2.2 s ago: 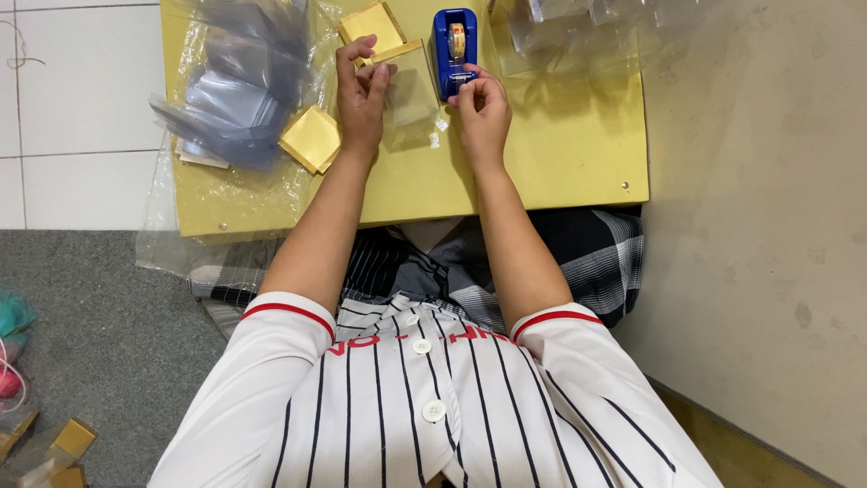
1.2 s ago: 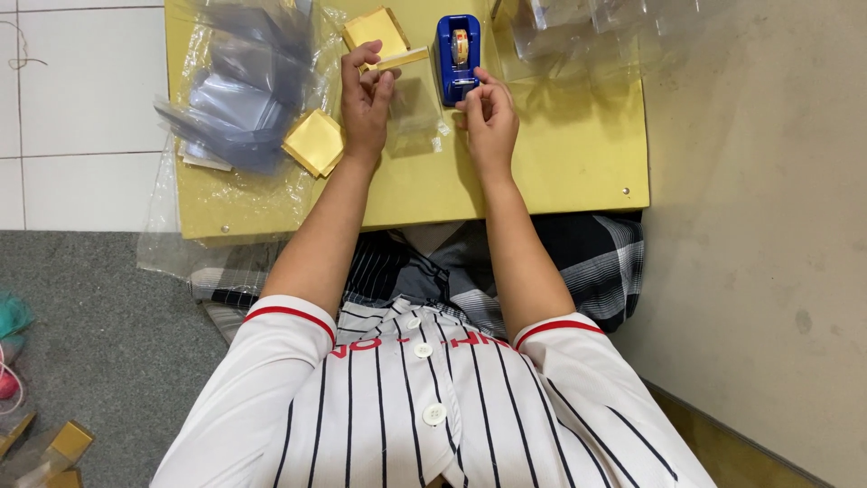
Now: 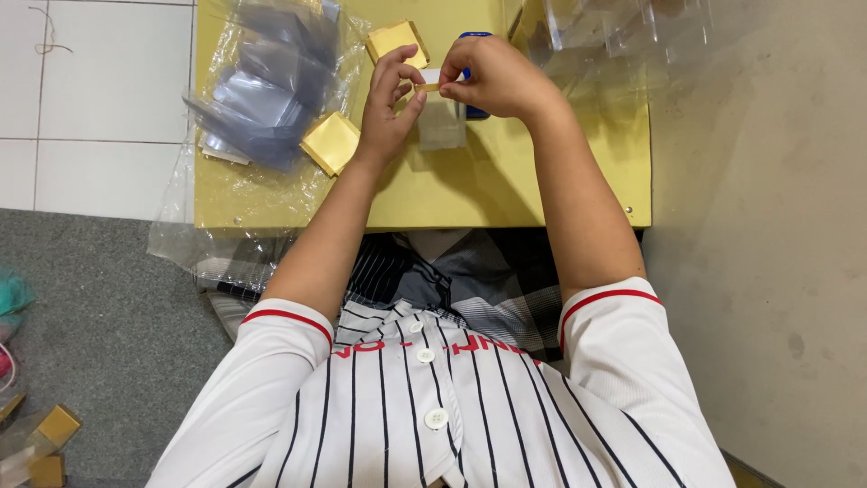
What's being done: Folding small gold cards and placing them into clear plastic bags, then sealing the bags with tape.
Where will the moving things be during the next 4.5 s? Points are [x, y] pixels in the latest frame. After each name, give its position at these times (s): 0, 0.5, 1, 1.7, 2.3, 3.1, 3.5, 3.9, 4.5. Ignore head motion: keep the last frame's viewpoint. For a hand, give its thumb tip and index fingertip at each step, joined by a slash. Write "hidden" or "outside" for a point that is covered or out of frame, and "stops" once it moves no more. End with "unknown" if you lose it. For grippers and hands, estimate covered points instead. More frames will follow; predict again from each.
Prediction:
clear plastic box with gold card base: [439, 110] [437, 117] [437, 118] [438, 113] [435, 104] [434, 97] [435, 97] [436, 97] [427, 88]
left hand: [426, 96]/[422, 88] [423, 92]/[420, 92] [423, 95]/[419, 94] [427, 96]/[418, 97] [423, 88]/[414, 89] [428, 95]/[417, 94] [430, 102]/[419, 100] [435, 94]/[426, 97] [424, 113]/[421, 112]
right hand: [448, 91]/[451, 88] [452, 85]/[448, 79] [452, 85]/[448, 79] [450, 92]/[441, 74] [449, 86]/[450, 75] [451, 94]/[451, 83] [455, 95]/[452, 91] [449, 90]/[449, 89] [431, 121]/[461, 53]

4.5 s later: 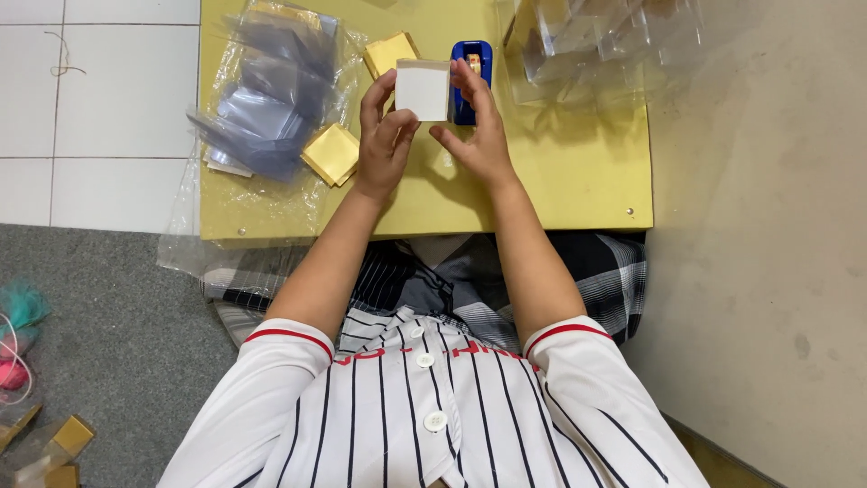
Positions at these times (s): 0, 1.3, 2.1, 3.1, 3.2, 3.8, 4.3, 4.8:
clear plastic box with gold card base: [424, 98] [428, 106] [421, 100] [425, 121] [425, 120] [425, 126] [426, 127] [432, 134]
left hand: [422, 122]/[419, 121] [437, 142]/[389, 75] [411, 133]/[386, 72] [381, 123]/[419, 97] [382, 123]/[420, 100] [375, 124]/[423, 107] [390, 129]/[422, 112] [405, 138]/[400, 84]
right hand: [429, 130]/[457, 62] [457, 123]/[467, 78] [468, 121]/[464, 87] [460, 120]/[463, 102] [461, 121]/[461, 105] [460, 122]/[459, 111] [460, 119]/[459, 106] [457, 116]/[457, 106]

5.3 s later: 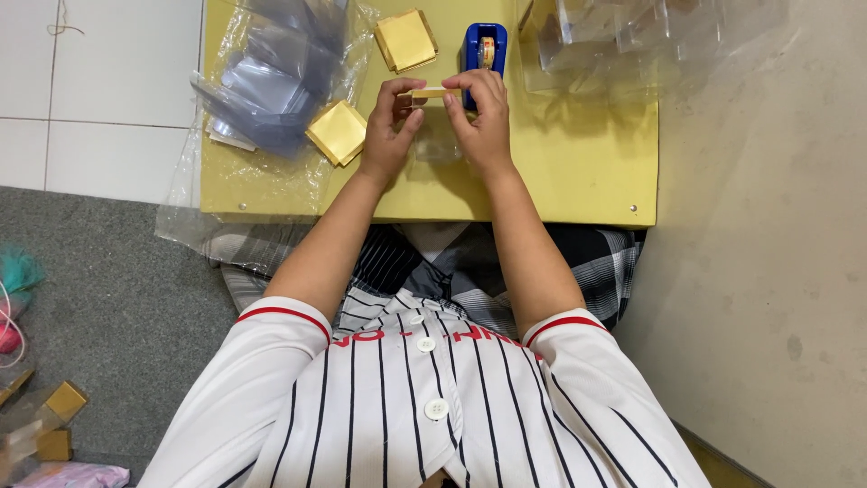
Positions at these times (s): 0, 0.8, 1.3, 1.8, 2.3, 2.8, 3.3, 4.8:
clear plastic box with gold card base: [436, 122] [426, 113] stops
left hand: [422, 116]/[419, 85] [410, 105]/[405, 79] stops
right hand: [446, 96]/[446, 88] [491, 74]/[489, 60] [494, 76]/[492, 85] [497, 77]/[490, 81] [493, 89]/[489, 90] [493, 97]/[490, 108] [492, 103]/[493, 112] [487, 106]/[485, 112]

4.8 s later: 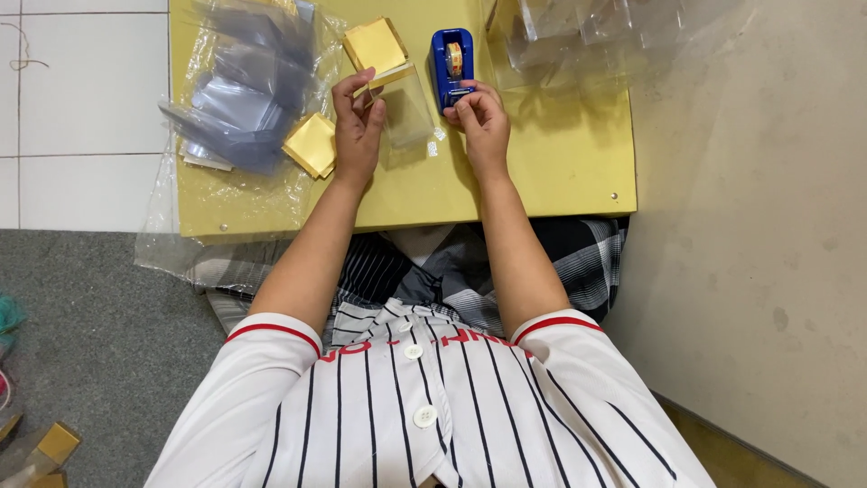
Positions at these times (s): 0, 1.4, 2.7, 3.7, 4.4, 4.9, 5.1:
clear plastic box with gold card base: [398, 108] [404, 118] [406, 114] [409, 116] [408, 86] [394, 90] [390, 86]
left hand: [383, 104]/[367, 80] [390, 111]/[380, 87] [394, 116]/[372, 83] [400, 120]/[379, 88] [406, 124]/[373, 74] [377, 119]/[368, 80] [381, 113]/[374, 85]
right hand: [458, 103]/[457, 109] [415, 78]/[412, 76] [416, 91]/[415, 87] [411, 99]/[413, 98] [432, 71]/[428, 75] [404, 128]/[437, 74] [410, 126]/[436, 71]

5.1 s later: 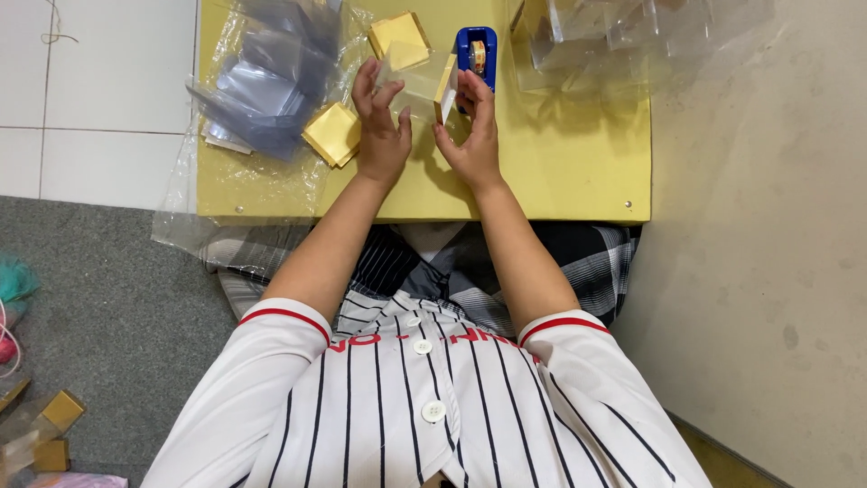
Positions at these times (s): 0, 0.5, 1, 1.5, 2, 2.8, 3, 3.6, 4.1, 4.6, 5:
clear plastic box with gold card base: [417, 84] [431, 82] [426, 91] [432, 89] [522, 114] [553, 119] [556, 120] [545, 120] stops
left hand: [405, 110]/[402, 82] [425, 118]/[386, 68] [435, 123]/[403, 92] [439, 124]/[394, 69] [497, 149]/[496, 87] [530, 153]/[529, 92] [531, 151]/[541, 97] [521, 143]/[537, 108] [527, 142]/[530, 102] stops
right hand: [434, 125]/[465, 72] [440, 119]/[467, 73] [439, 121]/[454, 75] [446, 114]/[465, 85] [520, 146]/[566, 79] [568, 142]/[586, 94] [575, 139]/[592, 92] [595, 111]/[592, 90] [556, 140]/[579, 89] stops

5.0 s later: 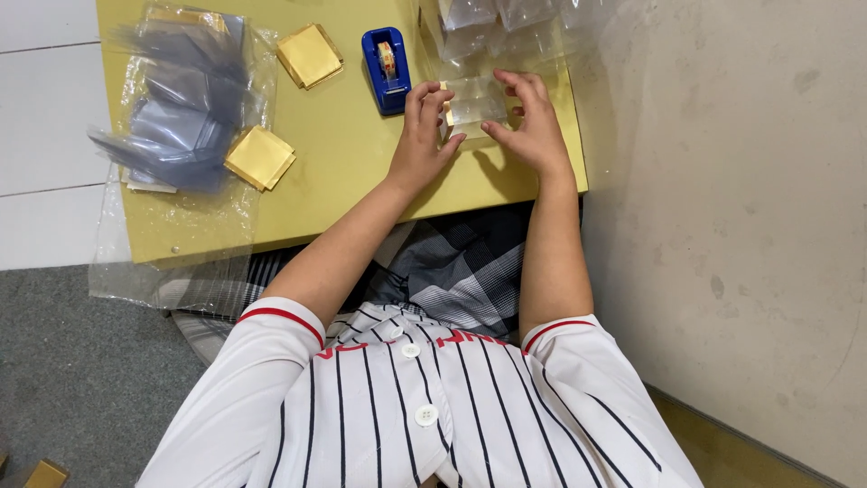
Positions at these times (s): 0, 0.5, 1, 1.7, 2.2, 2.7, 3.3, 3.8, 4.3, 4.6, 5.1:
flat clear plastic sleeve: hidden hidden hidden hidden hidden hidden hidden [177, 126] [175, 126] [178, 123] [212, 63]
left hand: [462, 136]/[451, 93] [460, 136]/[451, 94] [462, 138]/[452, 95] [461, 135]/[450, 97] [392, 141]/[387, 118] [269, 143]/[263, 126] [217, 142]/[121, 103] [220, 143]/[113, 119] [225, 152]/[109, 120] [225, 154]/[103, 121] [203, 164]/[110, 120]
right hand: [485, 130]/[495, 76] [486, 127]/[494, 79] [484, 127]/[495, 79] [483, 120]/[498, 75] [458, 102]/[464, 74] [324, 142]/[307, 123] [218, 134]/[178, 117] [224, 131]/[216, 129] [233, 133]/[225, 129] [228, 123]/[225, 121] [237, 74]/[234, 70]

